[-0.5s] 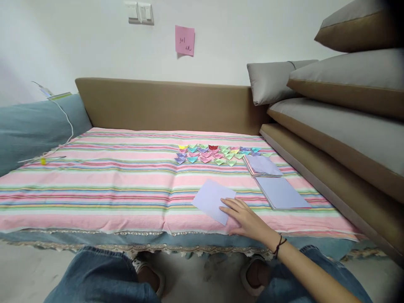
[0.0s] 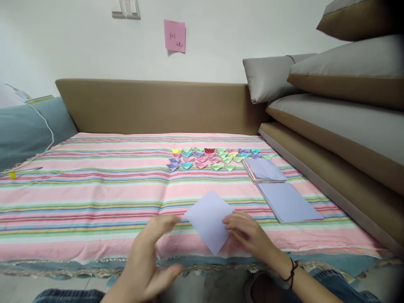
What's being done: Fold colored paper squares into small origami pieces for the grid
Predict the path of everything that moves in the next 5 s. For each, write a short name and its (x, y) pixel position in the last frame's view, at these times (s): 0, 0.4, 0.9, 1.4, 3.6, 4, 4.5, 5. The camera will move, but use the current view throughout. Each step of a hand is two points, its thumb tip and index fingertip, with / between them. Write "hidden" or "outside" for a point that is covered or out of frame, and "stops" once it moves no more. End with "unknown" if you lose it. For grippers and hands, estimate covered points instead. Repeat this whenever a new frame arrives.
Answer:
right hand: (230, 236)/(223, 229) (229, 229)/(220, 228) (231, 232)/(226, 233) (225, 215)/(225, 209) (220, 236)/(223, 242) (229, 207)/(222, 203) (222, 209)/(221, 200) (223, 207)/(225, 195)

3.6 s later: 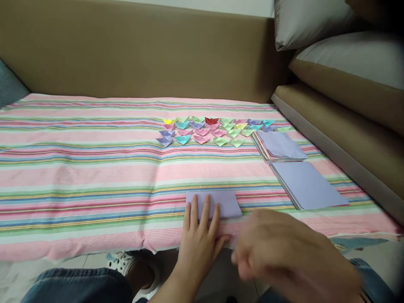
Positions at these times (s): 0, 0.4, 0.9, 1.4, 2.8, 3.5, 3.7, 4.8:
left hand: (223, 232)/(219, 206) (225, 233)/(219, 205) (223, 233)/(222, 206) (198, 199)/(188, 186) (196, 201)/(195, 194) stops
right hand: (248, 265)/(246, 264) (237, 192)/(228, 187) (229, 194)/(226, 183) (232, 194)/(233, 178) (236, 194)/(234, 183) (236, 195)/(234, 184) stops

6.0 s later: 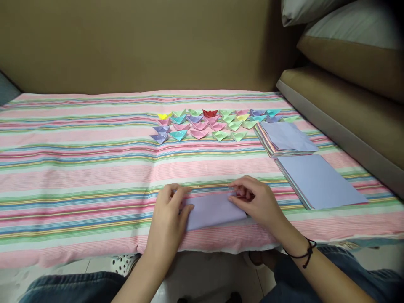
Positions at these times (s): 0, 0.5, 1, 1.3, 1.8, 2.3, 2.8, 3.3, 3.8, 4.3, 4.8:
lavender paper square: (212, 210) (214, 210) (212, 211) (214, 211) (214, 213) (214, 214) (212, 213) (212, 215) (210, 211) (213, 226) (209, 238)
left hand: (187, 203)/(193, 191) (198, 211)/(205, 211) (205, 214)/(207, 211) (208, 221)/(209, 211) (206, 223)/(207, 214) (200, 225)/(210, 211) (181, 226)/(199, 200) (187, 238)/(197, 204) (210, 232)/(208, 228) (216, 239)/(217, 237) (196, 232)/(196, 235)
right hand: (232, 196)/(229, 189) (229, 200)/(223, 204) (217, 214)/(211, 206) (215, 221)/(210, 206) (216, 224)/(212, 207) (225, 221)/(214, 204) (243, 219)/(226, 196) (237, 222)/(226, 196) (221, 223)/(218, 226) (224, 236)/(218, 238) (258, 200)/(253, 204)

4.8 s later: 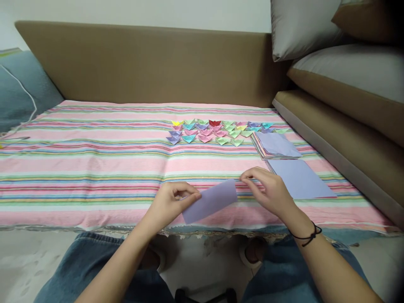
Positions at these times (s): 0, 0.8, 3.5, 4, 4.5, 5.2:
lavender paper square: (210, 201) (207, 217) (218, 196) (218, 179) (218, 197) (218, 193)
left hand: (202, 195)/(201, 199) (212, 196)/(213, 199) unknown
right hand: (244, 179)/(241, 183) (218, 197)/(223, 202) (233, 187)/(239, 191) (227, 172)/(227, 174) (224, 182)/(222, 185) (246, 172)/(246, 175)

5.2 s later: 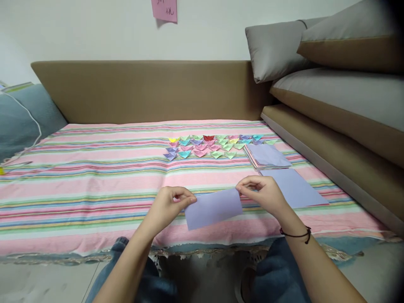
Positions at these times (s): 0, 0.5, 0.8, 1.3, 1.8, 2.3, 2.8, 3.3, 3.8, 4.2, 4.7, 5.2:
lavender paper square: (213, 208) (216, 184) (218, 182) (209, 191) (209, 210) (210, 211) (209, 211) (211, 208) stops
left hand: (196, 197)/(195, 203) (200, 190)/(198, 190) (202, 198)/(197, 187) (221, 200)/(215, 189) (198, 204)/(191, 193) (185, 216)/(205, 207) (185, 219)/(196, 209) (192, 210)/(189, 218) (227, 234)/(219, 206) stops
right hand: (238, 185)/(239, 188) (224, 182)/(221, 188) (225, 181)/(226, 189) (211, 196)/(219, 198) (223, 199)/(226, 186) (224, 212)/(214, 210) (233, 219)/(223, 210) (227, 208)/(234, 220) (221, 201)/(230, 210) (224, 200)/(227, 193) (224, 199)/(227, 191) (223, 199)/(224, 189)

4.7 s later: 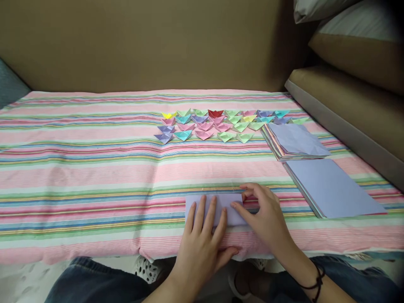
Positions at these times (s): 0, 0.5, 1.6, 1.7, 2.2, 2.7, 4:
left hand: (237, 250)/(228, 210) (235, 246)/(227, 209) (236, 244)/(229, 208) (235, 244)/(230, 208) (235, 245)/(231, 209) (236, 246)/(231, 209) (230, 242)/(221, 205)
right hand: (235, 200)/(240, 189) (234, 200)/(236, 187) (239, 193)/(240, 185) (239, 193)/(240, 184) (240, 192)/(239, 184) (248, 185)/(244, 181) (224, 213)/(225, 210)

